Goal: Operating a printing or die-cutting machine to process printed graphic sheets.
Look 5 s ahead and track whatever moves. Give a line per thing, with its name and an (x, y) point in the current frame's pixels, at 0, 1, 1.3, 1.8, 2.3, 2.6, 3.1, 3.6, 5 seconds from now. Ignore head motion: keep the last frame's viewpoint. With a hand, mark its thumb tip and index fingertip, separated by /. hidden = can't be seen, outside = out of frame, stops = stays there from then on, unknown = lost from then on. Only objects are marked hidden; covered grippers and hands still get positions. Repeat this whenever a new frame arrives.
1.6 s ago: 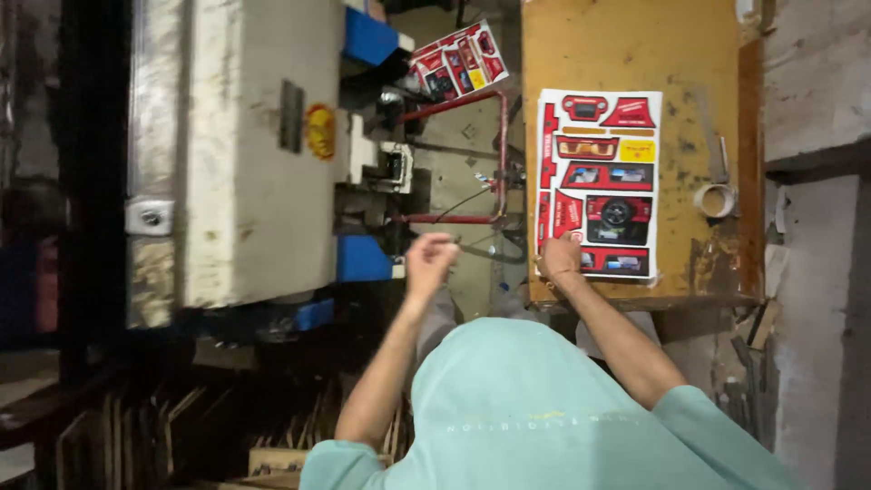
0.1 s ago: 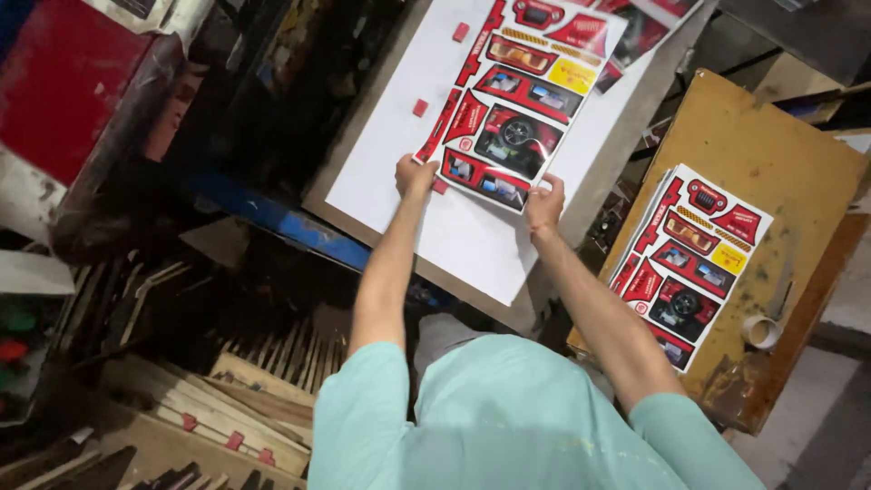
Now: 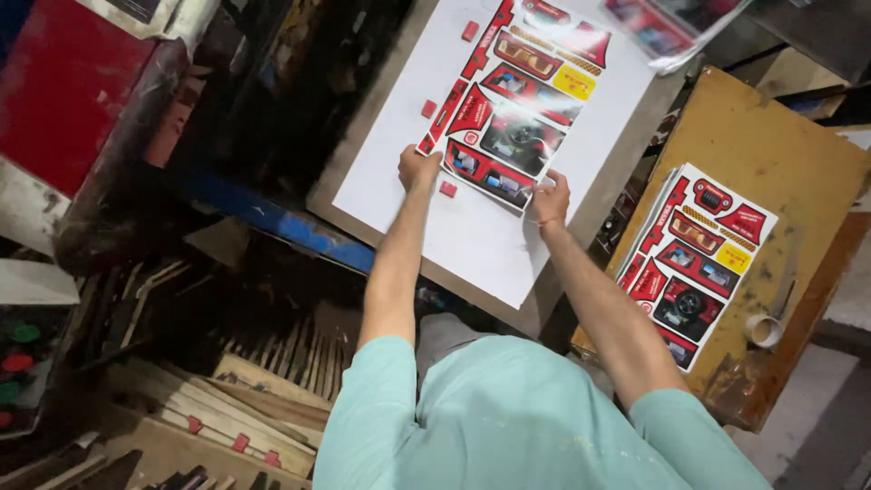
red printed sticker sheet: (517, 103) hidden hidden hidden (640, 24) hidden hidden hidden hidden
red printed sticker sheet: (698, 265) (713, 298) (718, 305) (723, 277) (528, 114) (507, 106) (480, 58) stops
red printed sticker sheet: hidden hidden hidden (699, 268) (699, 268) (699, 268) (699, 278) (688, 282) (512, 91)
left hand: (439, 156)/(427, 157) (593, 304)/(593, 286) (645, 363)/(645, 345) (647, 287)/(648, 265) (439, 164)/(431, 160) (434, 159)/(423, 158) (465, 222)/(458, 205) (618, 356)/(614, 337) (436, 139)/(425, 139)
right hand: (541, 189)/(547, 172) (616, 322)/(622, 328) (646, 338)/(638, 325) (675, 323)/(668, 290) (542, 182)/(553, 169) (539, 185)/(541, 170) (617, 305)/(632, 313) (620, 322)/(623, 324) (539, 173)/(542, 153)

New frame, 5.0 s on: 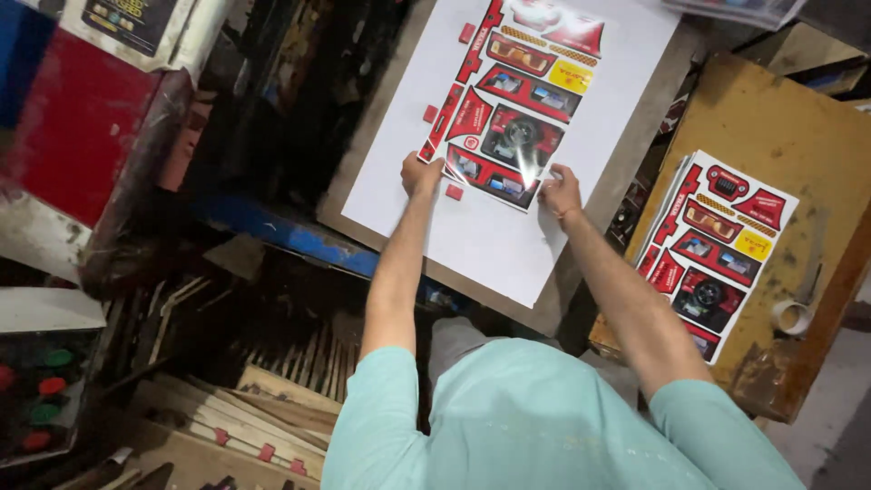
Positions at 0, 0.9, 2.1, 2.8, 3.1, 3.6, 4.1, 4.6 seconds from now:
red printed sticker sheet: (514, 106) hidden (475, 53) hidden hidden hidden hidden hidden
red printed sticker sheet: (710, 255) (727, 276) (578, 112) (474, 86) hidden hidden hidden (491, 60)
red printed sticker sheet: hidden hidden (729, 262) (729, 262) (729, 262) (745, 284) (767, 280) (596, 126)
left hand: (442, 161)/(430, 162) (595, 289)/(592, 274) (471, 188)/(464, 183) (395, 169)/(379, 165) (484, 244)/(473, 225) (659, 351)/(651, 337) (737, 335)/(735, 308) (484, 194)/(477, 188)
right hand: (547, 186)/(549, 165) (638, 313)/(640, 316) (589, 212)/(596, 188) (615, 202)/(616, 194) (630, 302)/(640, 309) (652, 321)/(652, 319) (697, 331)/(693, 312) (599, 223)/(606, 202)

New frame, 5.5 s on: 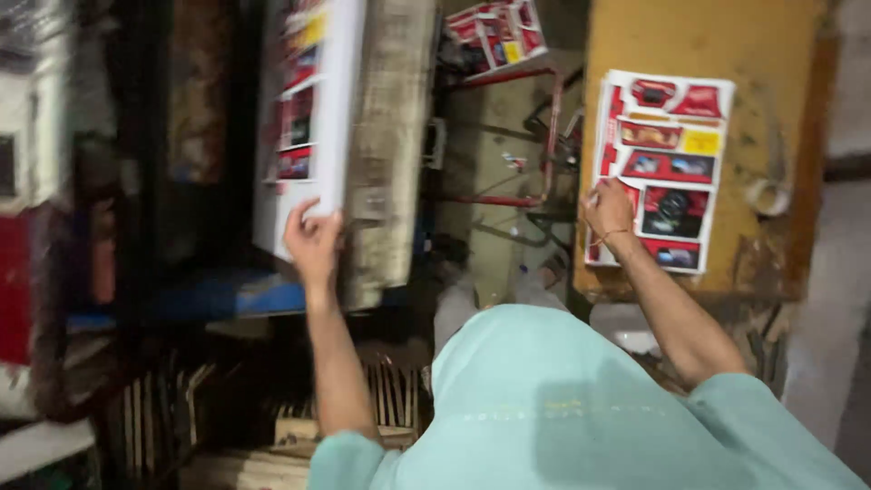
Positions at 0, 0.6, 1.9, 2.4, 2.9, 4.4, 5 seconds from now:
red printed sticker sheet: (660, 171) (645, 177) (383, 85) (315, 69) (315, 69) (315, 69) hidden
red printed sticker sheet: hidden hidden (636, 167) (636, 167) (663, 172) (370, 82) (289, 66)
red printed sticker sheet: hidden hidden hidden hidden hidden (626, 156) (657, 159)
left hand: (338, 217)/(319, 202) (606, 287)/(600, 270) (347, 167)/(338, 171) (327, 199)/(309, 189) (560, 244)/(555, 235) (346, 163)/(336, 169) (346, 222)/(331, 206)
right hand: (582, 199)/(592, 196) (596, 250)/(603, 247) (448, 153)/(450, 135) (559, 177)/(565, 171) (587, 237)/(600, 240) (452, 149)/(454, 130) (579, 213)/(594, 217)

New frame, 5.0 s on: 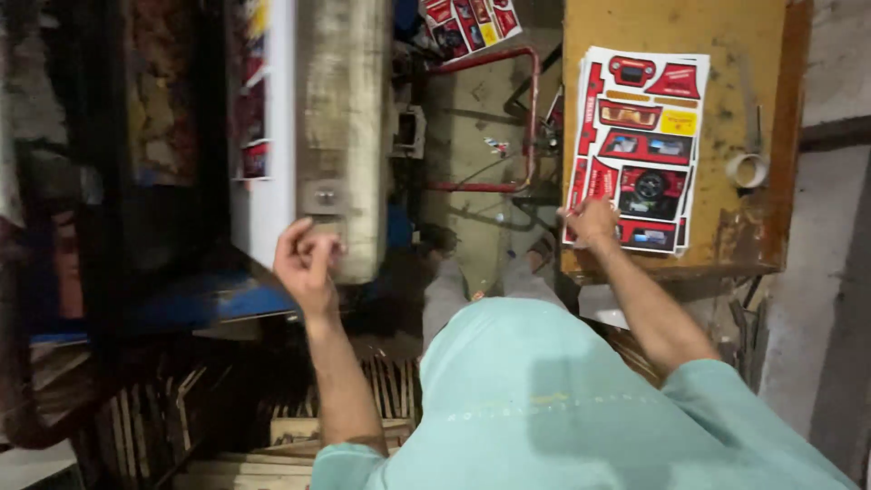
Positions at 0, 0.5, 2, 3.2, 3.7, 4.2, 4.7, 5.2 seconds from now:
red printed sticker sheet: (638, 150) (638, 148) (383, 73) hidden hidden outside hidden hidden
red printed sticker sheet: hidden hidden (626, 148) (612, 151) (562, 80) (379, 62) (329, 69) hidden
left hand: (325, 238)/(308, 222) (575, 262)/(578, 237) (338, 160)/(331, 165) (597, 218)/(579, 211) (508, 162)/(500, 145) (332, 151)/(323, 155) (289, 180)/(282, 183) (505, 206)/(499, 196)
right hand: (563, 207)/(579, 210) (574, 218)/(580, 217) (444, 146)/(440, 128) (618, 215)/(619, 207) (611, 177)/(594, 151) (436, 122)/(443, 106) (505, 116)/(504, 110) (567, 222)/(578, 217)

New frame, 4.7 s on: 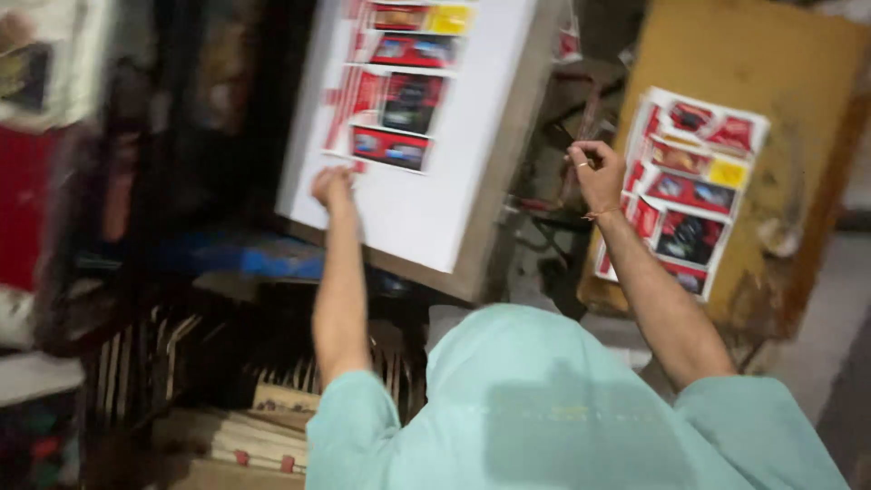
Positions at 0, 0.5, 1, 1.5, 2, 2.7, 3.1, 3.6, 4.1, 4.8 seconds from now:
red printed sticker sheet: (401, 65) hidden hidden hidden outside hidden hidden hidden hidden hidden
red printed sticker sheet: (687, 193) (681, 202) (655, 201) (623, 144) (447, 78) (365, 51) (365, 51) (365, 51) (365, 51) hidden
red printed sticker sheet: hidden hidden hidden (678, 191) (678, 191) (666, 189) (664, 201) (661, 209) (537, 76) (422, 53)
left hand: (340, 164)/(332, 166) (552, 236)/(547, 226) (633, 257)/(626, 245) (533, 203)/(529, 187) (389, 149)/(379, 152) (377, 203)/(363, 186) (581, 262)/(578, 254) (647, 266)/(638, 254) (468, 179)/(467, 169) (356, 144)/(351, 147)
right hand: (572, 150)/(572, 144) (599, 262)/(611, 259) (660, 269)/(677, 257) (631, 219)/(621, 195) (494, 153)/(503, 136) (589, 245)/(608, 246) (598, 256)/(602, 259) (663, 280)/(670, 268) (583, 193)/(579, 165) (498, 136)/(495, 116)

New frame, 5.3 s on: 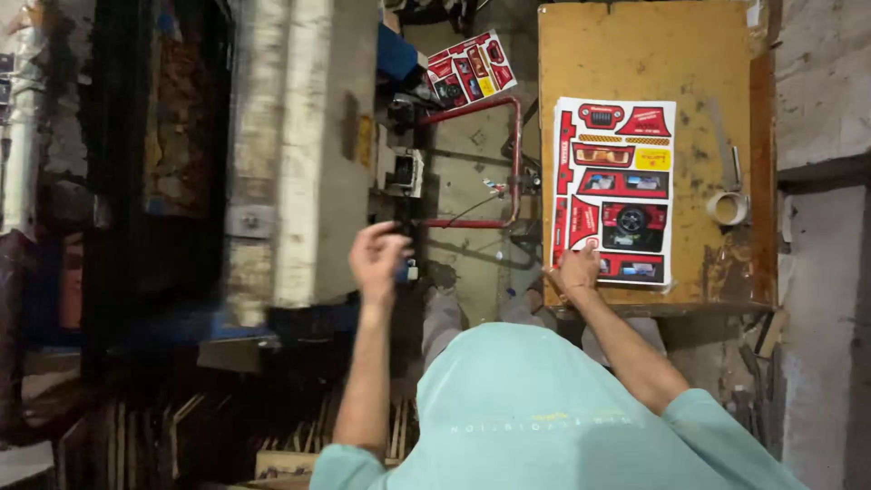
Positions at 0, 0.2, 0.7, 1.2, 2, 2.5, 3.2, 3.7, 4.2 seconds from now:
red printed sticker sheet: (612, 191) (599, 188) (582, 189) (422, 100) (306, 114) hidden hidden (179, 124) (179, 124)
red printed sticker sheet: hidden hidden hidden (580, 169) (580, 169) (591, 184) (559, 175) (382, 91) (327, 121)
left hand: (398, 239)/(390, 225) (511, 262)/(508, 246) (574, 246)/(564, 235) (366, 213)/(359, 195) (278, 206)/(278, 210) (374, 222)/(367, 211) (554, 228)/(543, 226) (343, 194)/(335, 181) (291, 199)/(285, 203)
right hand: (543, 269)/(565, 264) (554, 260)/(561, 258) (624, 258)/(633, 247) (498, 199)/(492, 171) (392, 162)/(385, 145) (526, 254)/(547, 240) (601, 236)/(603, 228) (472, 184)/(465, 157) (393, 182)/(394, 162)

